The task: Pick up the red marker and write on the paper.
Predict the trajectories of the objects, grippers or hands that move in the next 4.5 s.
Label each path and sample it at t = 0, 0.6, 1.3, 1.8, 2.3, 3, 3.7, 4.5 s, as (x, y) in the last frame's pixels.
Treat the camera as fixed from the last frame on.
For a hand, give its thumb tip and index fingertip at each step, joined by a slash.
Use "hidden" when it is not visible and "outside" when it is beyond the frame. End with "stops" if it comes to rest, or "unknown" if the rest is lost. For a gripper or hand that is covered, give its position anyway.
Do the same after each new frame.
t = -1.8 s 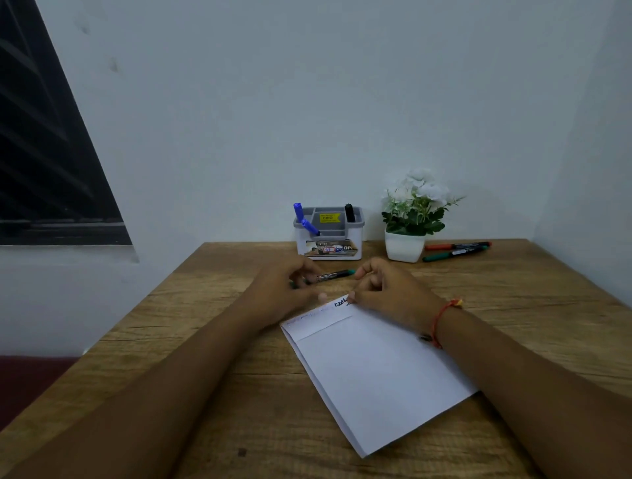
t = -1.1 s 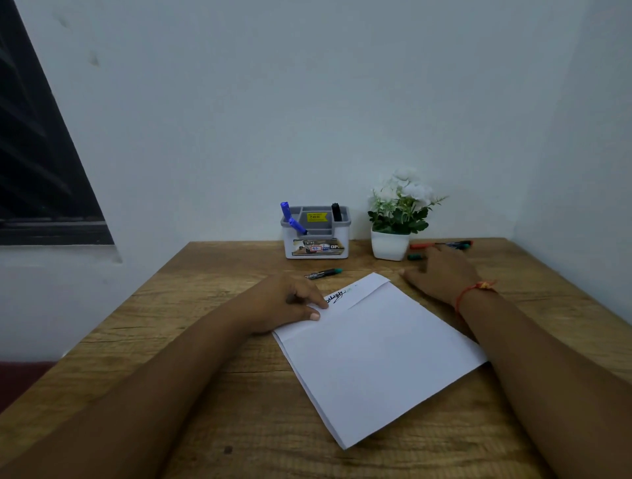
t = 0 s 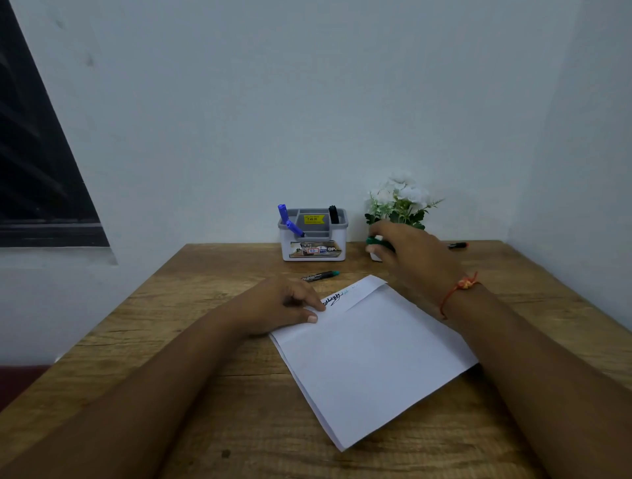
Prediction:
green marker with black barrel: (383, 244) (332, 291) (337, 286) (334, 284) (352, 267) (378, 243) (380, 251) (386, 254)
green marker cap: (373, 241) (320, 293) (328, 288) (326, 285) (323, 282) (325, 298) (318, 294) (301, 287)
left hand: (316, 315)/(326, 304) (317, 317)/(319, 310) (326, 289)/(324, 287) (319, 277)/(315, 290) (316, 279)/(309, 286) (327, 306)/(322, 295) (318, 301)/(317, 292) (299, 288)/(298, 279)
right hand: (371, 244)/(371, 237) (328, 295)/(317, 294) (324, 293)/(312, 286) (318, 285)/(329, 296) (347, 274)/(344, 269) (364, 258)/(358, 265) (371, 265)/(365, 277) (371, 268)/(366, 279)

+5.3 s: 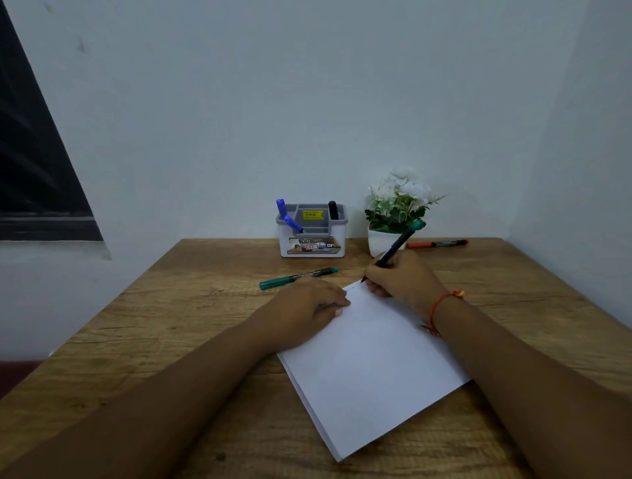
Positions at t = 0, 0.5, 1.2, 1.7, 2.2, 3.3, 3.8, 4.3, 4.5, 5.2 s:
green marker with black barrel: (393, 250) (389, 253) (391, 249) (391, 250) (393, 250) (394, 249) (397, 249) (403, 245) (379, 254) (371, 264)
left hand: (342, 305)/(352, 295) (340, 305)/(352, 295) (336, 304)/(344, 289) (336, 304)/(344, 293) (336, 305)/(344, 293) (337, 305)/(344, 293) (336, 305)/(345, 293) (336, 305)/(345, 294) (336, 306)/(344, 293) (304, 285)/(300, 277)
right hand: (369, 273)/(370, 285) (364, 274)/(367, 286) (366, 273)/(369, 285) (366, 273)/(368, 281) (370, 272)/(373, 285) (372, 271)/(375, 284) (373, 269)/(375, 276) (379, 255)/(378, 255) (355, 256)/(345, 260) (350, 261)/(349, 269)

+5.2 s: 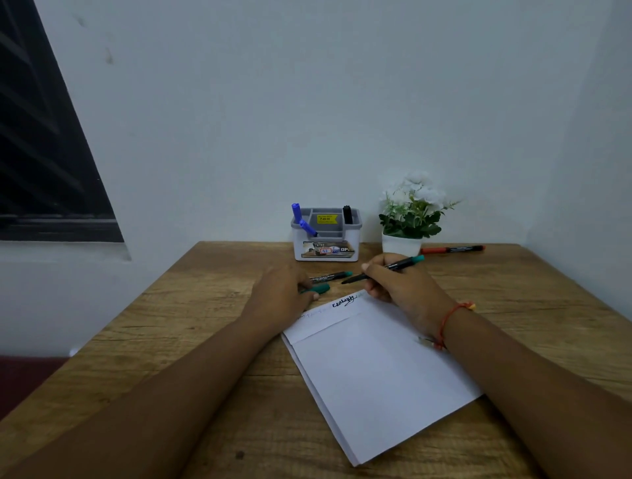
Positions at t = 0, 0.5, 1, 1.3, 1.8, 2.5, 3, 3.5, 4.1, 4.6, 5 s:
green marker with black barrel: (385, 269) (386, 267) (386, 267) (385, 269) (381, 271) (341, 255) (297, 187) (296, 215) stops
green marker cap: (319, 289) (325, 283) (327, 286) (329, 287) (340, 286) (316, 253) (276, 178) (295, 212) stops
left hand: (318, 289)/(314, 280) (322, 288)/(321, 281) (324, 292)/(322, 285) (329, 293)/(326, 285) (336, 290)/(337, 284) (309, 255)/(310, 245) (277, 180)/(275, 165) (283, 194)/(282, 179) (333, 295)/(321, 267) (338, 318)/(336, 277) (338, 317)/(335, 278)
right hand: (364, 266)/(363, 273) (366, 260)/(364, 269) (369, 255)/(366, 267) (365, 259)/(361, 270) (357, 268)/(365, 275) (348, 275)/(354, 284) (338, 304)/(349, 298) (337, 299)/(346, 297) (347, 297)/(347, 297) (428, 273)/(437, 266) (428, 260)/(437, 242)

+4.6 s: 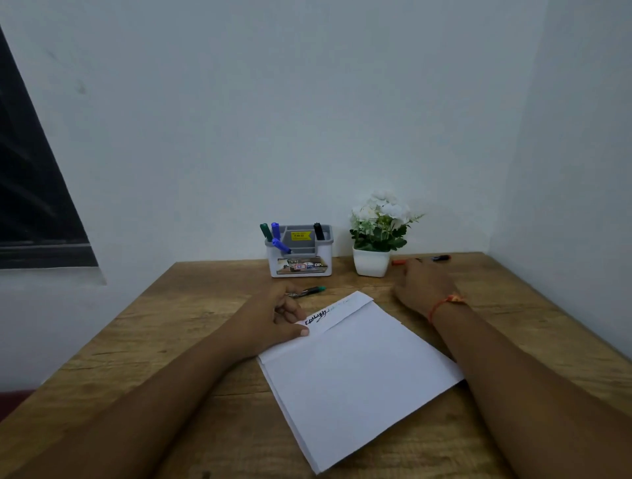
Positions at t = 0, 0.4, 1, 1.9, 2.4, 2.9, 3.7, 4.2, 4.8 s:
red marker with black barrel: (425, 259) (422, 259) (399, 279) (313, 305) (311, 308) (309, 310) (311, 314) (307, 307) (309, 293)
folded white paper: (354, 375) (354, 375) (354, 375) (354, 375) (354, 375) (337, 382) (352, 377) (359, 375) (358, 373)
red marker cap: (399, 261) (398, 262) (391, 282) (295, 301) (298, 304) (270, 303) (277, 308) stops
left hand: (309, 331)/(306, 291) (309, 330)/(306, 291) (309, 331)/(306, 293) (308, 315)/(304, 295) (288, 292)/(293, 301) (268, 304)/(265, 296) (278, 318)/(275, 305) (281, 348)/(292, 331) (277, 345)/(288, 331)
right hand: (396, 282)/(405, 275) (396, 269)/(405, 252) (393, 285)/(394, 281) (300, 303)/(303, 318) (294, 305)/(301, 312) (292, 326)/(301, 319) (298, 330)/(306, 324) (316, 308)/(302, 301) (282, 298)/(273, 322)

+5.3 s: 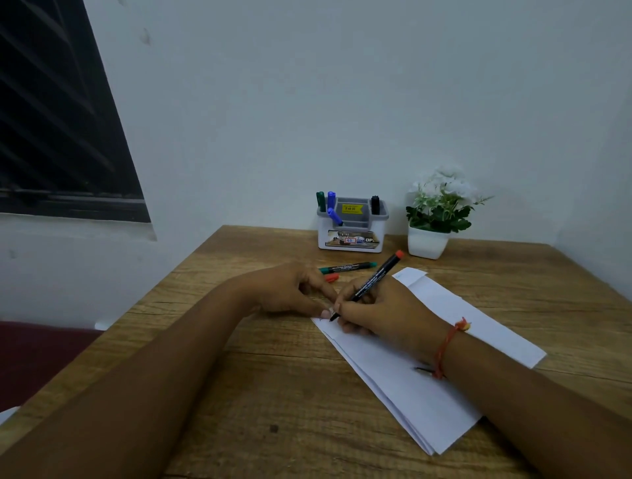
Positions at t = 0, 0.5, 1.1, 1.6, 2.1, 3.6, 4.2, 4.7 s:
right hand: (340, 307)/(337, 313) (329, 311)/(334, 319) (332, 308)/(339, 315) (332, 306)/(339, 313) (335, 304)/(342, 312) (346, 293)/(347, 304) stops

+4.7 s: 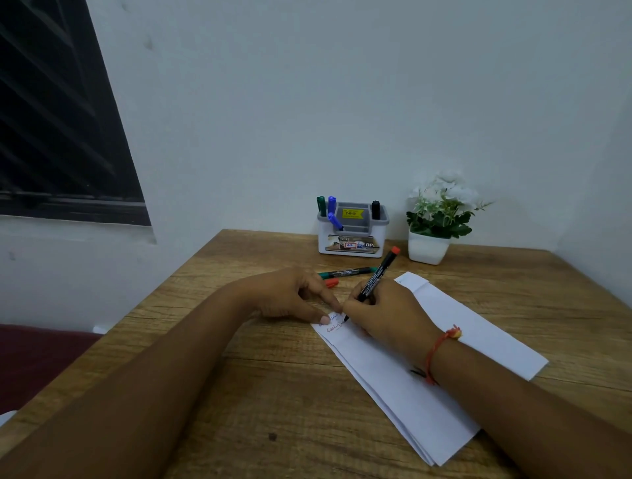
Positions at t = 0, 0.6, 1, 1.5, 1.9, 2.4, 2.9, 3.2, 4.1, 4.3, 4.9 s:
green marker with black barrel: (347, 273) (347, 273) (347, 273) (347, 273) (344, 272) (347, 272) (357, 269) (360, 269) (357, 261) (349, 217) (347, 184)
red marker with black barrel: (374, 279) (370, 283) (389, 273) (384, 271) (382, 274) (383, 275) (382, 278) (379, 274) (346, 264) (345, 218) (340, 172)
red marker cap: (331, 283) (331, 283) (331, 283) (332, 283) (333, 279) (336, 279) (350, 283) (351, 277) (323, 259) (321, 221) (331, 162)
left hand: (334, 319)/(348, 308) (333, 318)/(346, 307) (335, 320)/(346, 309) (334, 287)/(335, 279) (329, 280)/(334, 274) (333, 282)/(339, 276) (345, 284)/(356, 279) (344, 278)/(350, 276) (320, 260)/(331, 250) (315, 226)/(318, 209) (330, 161)/(326, 160)
right hand: (347, 298)/(351, 309) (343, 306)/(344, 314) (360, 288)/(359, 295) (369, 263)/(361, 269) (368, 266)/(363, 272) (371, 266)/(364, 271) (362, 272)/(361, 279) (358, 271)/(354, 281) (351, 308)/(356, 306) stops

